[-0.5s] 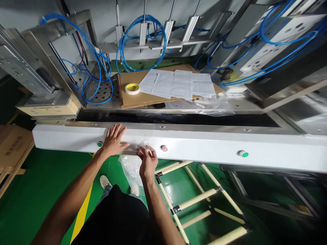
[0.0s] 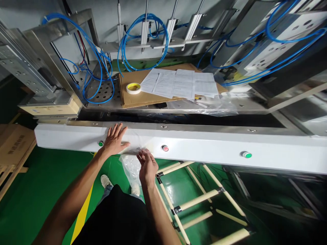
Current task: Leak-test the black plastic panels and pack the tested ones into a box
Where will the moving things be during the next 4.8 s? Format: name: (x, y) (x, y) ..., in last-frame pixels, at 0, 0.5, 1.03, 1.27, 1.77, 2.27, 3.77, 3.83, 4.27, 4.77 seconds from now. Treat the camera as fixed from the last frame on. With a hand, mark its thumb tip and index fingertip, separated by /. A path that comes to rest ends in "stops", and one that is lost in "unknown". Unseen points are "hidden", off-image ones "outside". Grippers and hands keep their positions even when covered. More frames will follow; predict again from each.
clear plastic film: (132, 165) (132, 165) (133, 166) (132, 166) (133, 167) (137, 171) (137, 166) (137, 166) (135, 165) (133, 165)
left hand: (127, 142)/(126, 128) (127, 142)/(126, 127) (127, 142)/(126, 127) (127, 142)/(126, 128) (127, 142)/(126, 128) (128, 142)/(126, 128) (106, 135)/(106, 125) (104, 134)/(105, 126) (103, 133)/(101, 124) (106, 134)/(102, 135)

